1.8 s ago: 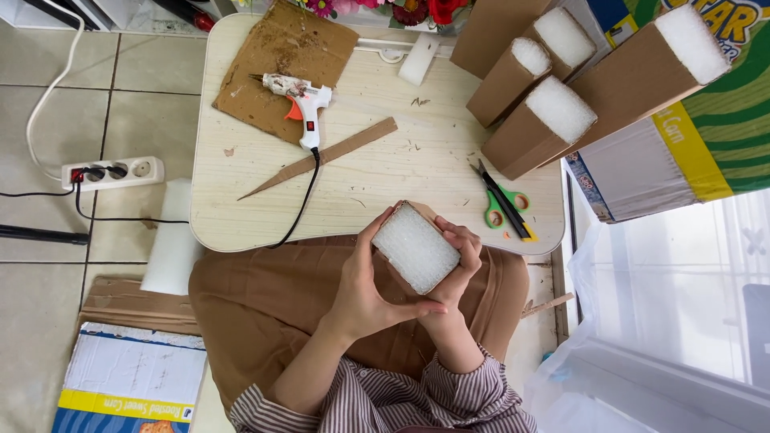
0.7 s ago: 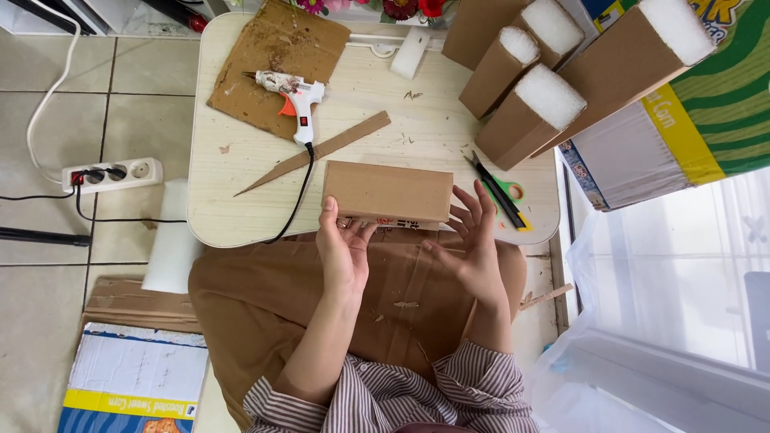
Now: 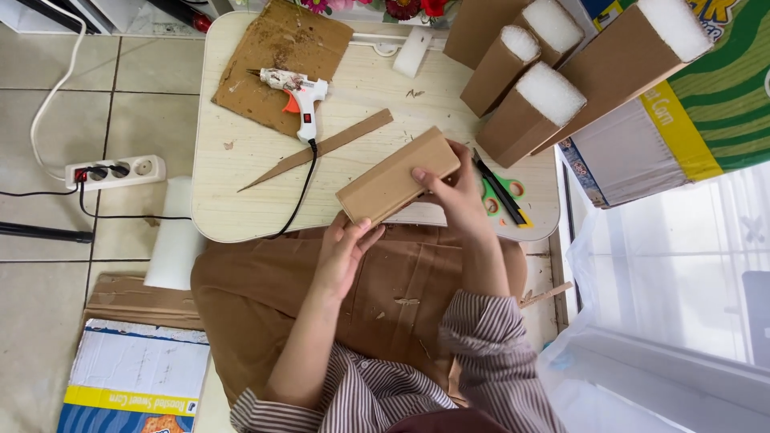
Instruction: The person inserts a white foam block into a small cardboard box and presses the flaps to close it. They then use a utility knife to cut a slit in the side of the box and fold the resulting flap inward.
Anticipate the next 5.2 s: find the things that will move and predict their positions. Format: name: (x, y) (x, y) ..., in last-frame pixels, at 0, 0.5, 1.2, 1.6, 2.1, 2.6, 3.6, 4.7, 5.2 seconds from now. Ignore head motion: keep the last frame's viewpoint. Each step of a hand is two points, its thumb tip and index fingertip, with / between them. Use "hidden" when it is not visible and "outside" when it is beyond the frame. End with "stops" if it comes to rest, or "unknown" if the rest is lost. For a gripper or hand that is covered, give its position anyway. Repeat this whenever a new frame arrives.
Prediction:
folded brown cardboard sleeve with red Good Day print: (398, 178) (384, 180) (386, 147) (369, 144) (368, 144) (387, 149) (388, 166) (407, 171) (412, 169)
black and yellow utility knife: (502, 191) (502, 191) (502, 191) (502, 191) (502, 191) (502, 191) (502, 191) (501, 190) (527, 190)
left hand: (370, 218)/(363, 198) (393, 217)/(366, 173) (393, 163)/(362, 148) (406, 176)/(376, 128) (390, 197)/(372, 139) (401, 201)/(389, 142) (390, 207)/(329, 159) (395, 218)/(369, 171) (381, 209)/(376, 156)
right hand: (418, 171)/(446, 141) (391, 158)/(397, 117) (407, 183)/(393, 178) (400, 188)/(388, 185) (424, 195)/(424, 167) (492, 199)/(509, 188) (440, 224)/(445, 208) (505, 207)/(516, 198) (532, 220)/(531, 201)

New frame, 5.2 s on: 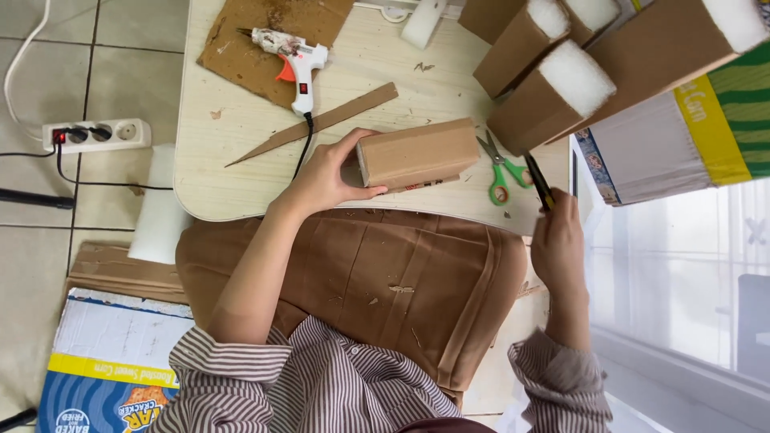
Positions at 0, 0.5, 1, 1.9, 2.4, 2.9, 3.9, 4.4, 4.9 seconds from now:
folded brown cardboard sleeve with red Good Day print: (419, 155) (419, 154) (419, 153) (420, 154) (420, 153) (420, 153) (420, 152) (398, 123) (374, 138)
black and yellow utility knife: (540, 184) (412, 197) (407, 193) (409, 190) (406, 191) (407, 191) (407, 190) (517, 191) (474, 195)
left hand: (382, 197)/(380, 138) (379, 193)/(377, 133) (376, 194)/(377, 135) (378, 193)/(379, 136) (377, 192)/(379, 134) (378, 192)/(380, 135) (378, 193)/(379, 135) (381, 171)/(358, 123) (377, 180)/(342, 177)
right hand: (543, 217)/(543, 196) (438, 204)/(427, 199) (430, 198)/(417, 191) (434, 192)/(420, 186) (433, 194)/(418, 188) (435, 196)/(420, 188) (435, 194)/(421, 187) (510, 209)/(504, 203) (427, 189)/(434, 183)

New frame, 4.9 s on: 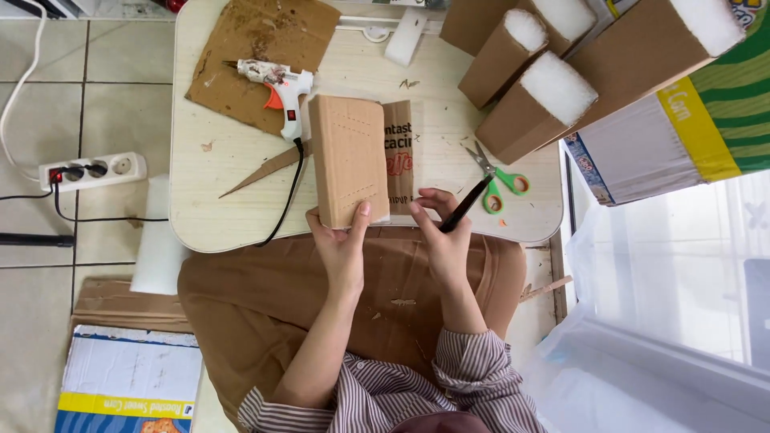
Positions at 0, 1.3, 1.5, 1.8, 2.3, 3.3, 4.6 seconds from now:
black and yellow utility knife: (466, 206) (432, 229) (430, 229) (425, 221) (427, 226) (426, 221) (395, 139)
left hand: (367, 202)/(332, 199) (389, 211)/(394, 207) (397, 210)/(396, 210) (399, 202)/(395, 209) (389, 224)/(392, 220) (399, 198)/(390, 208) (382, 219)/(388, 220)
right hand: (417, 204)/(425, 198) (443, 262)/(441, 229) (442, 263)/(435, 229) (445, 267)/(432, 226) (446, 275)/(438, 234) (454, 276)/(433, 226) (410, 174)/(402, 147)

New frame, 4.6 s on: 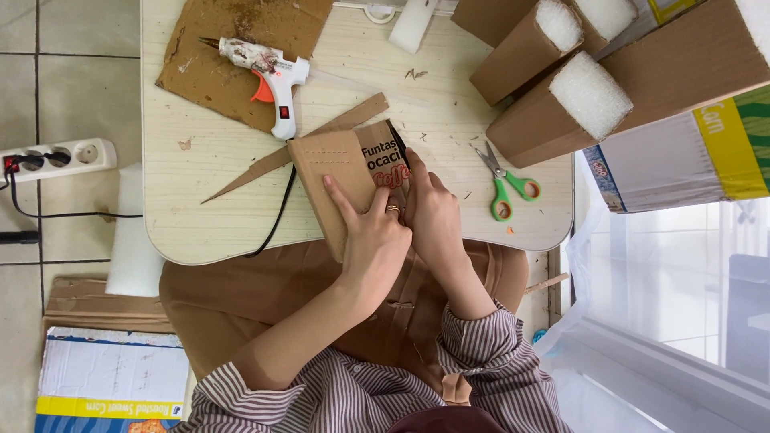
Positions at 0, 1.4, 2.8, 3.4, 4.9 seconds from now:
black and yellow utility knife: (399, 143) (397, 153) (413, 200) (424, 219) (467, 162)
left hand: (384, 234)/(391, 235) (402, 226)/(397, 228) (400, 219)/(394, 229) (398, 221)/(394, 228) (383, 225)/(363, 178)
right hand: (415, 182)/(407, 153) (425, 201)/(412, 163) (438, 245)/(426, 204) (446, 267)/(431, 223) (469, 187)/(467, 163)

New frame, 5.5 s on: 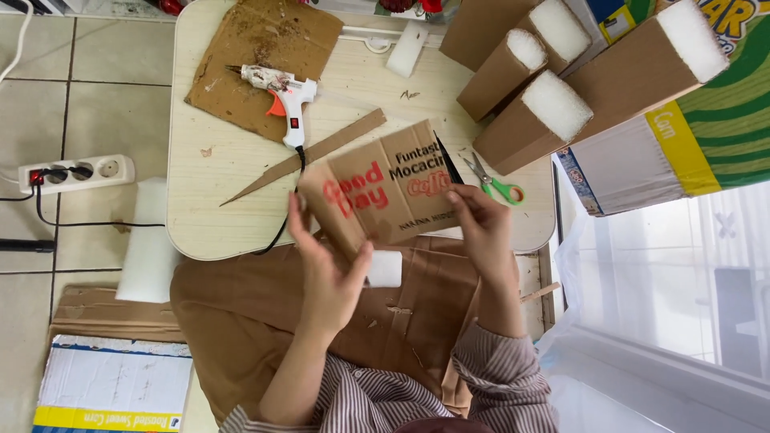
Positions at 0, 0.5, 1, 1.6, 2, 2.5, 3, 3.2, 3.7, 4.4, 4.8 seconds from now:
folded brown cardboard sleeve with red Good Day print: (380, 190) (400, 246) (395, 246) (386, 249) (389, 253) (385, 258) (377, 266) (367, 271) (374, 267) (379, 269) (381, 267)
left hand: (369, 242)/(290, 189) (371, 204)/(373, 188) (368, 191)/(369, 193) (362, 201)/(358, 199) (349, 203)/(345, 200) (343, 208)/(344, 203) (336, 205)/(338, 216) (340, 206)/(339, 220) (355, 233)/(349, 227) (350, 235)/(352, 224) (370, 239)/(373, 211)
right hand: (447, 198)/(442, 190) (402, 183)/(396, 182) (394, 189)/(387, 186) (387, 198)/(384, 196) (387, 198)/(385, 196) (374, 199)/(375, 205) (374, 211)/(374, 211) (372, 223)/(377, 211) (372, 221)/(378, 213) (376, 222)/(380, 207) (407, 226)/(412, 204)

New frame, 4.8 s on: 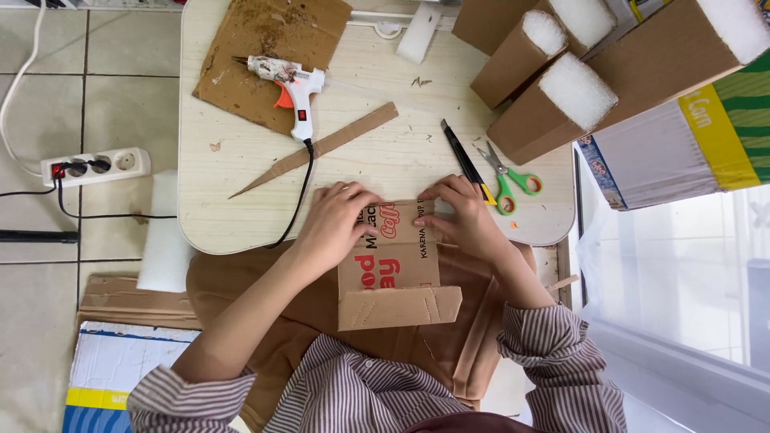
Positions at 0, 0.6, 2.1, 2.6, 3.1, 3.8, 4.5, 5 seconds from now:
folded brown cardboard sleeve with red Good Day print: (390, 262) (391, 263) (385, 215) (382, 228) (381, 234) (378, 237) (383, 236) (393, 233)
left hand: (378, 234)/(381, 205) (397, 227)/(397, 211) (414, 174)/(415, 169) (418, 183)/(417, 178) (401, 195)/(400, 194) (400, 187)/(405, 191) (385, 178)/(390, 176) (387, 183)/(397, 178)
right hand: (416, 220)/(421, 198) (416, 222)/(428, 211) (429, 170)/(425, 166) (433, 185)/(427, 184) (435, 197)/(429, 196) (430, 192)/(427, 188) (433, 188)/(432, 183) (424, 180)/(421, 184)

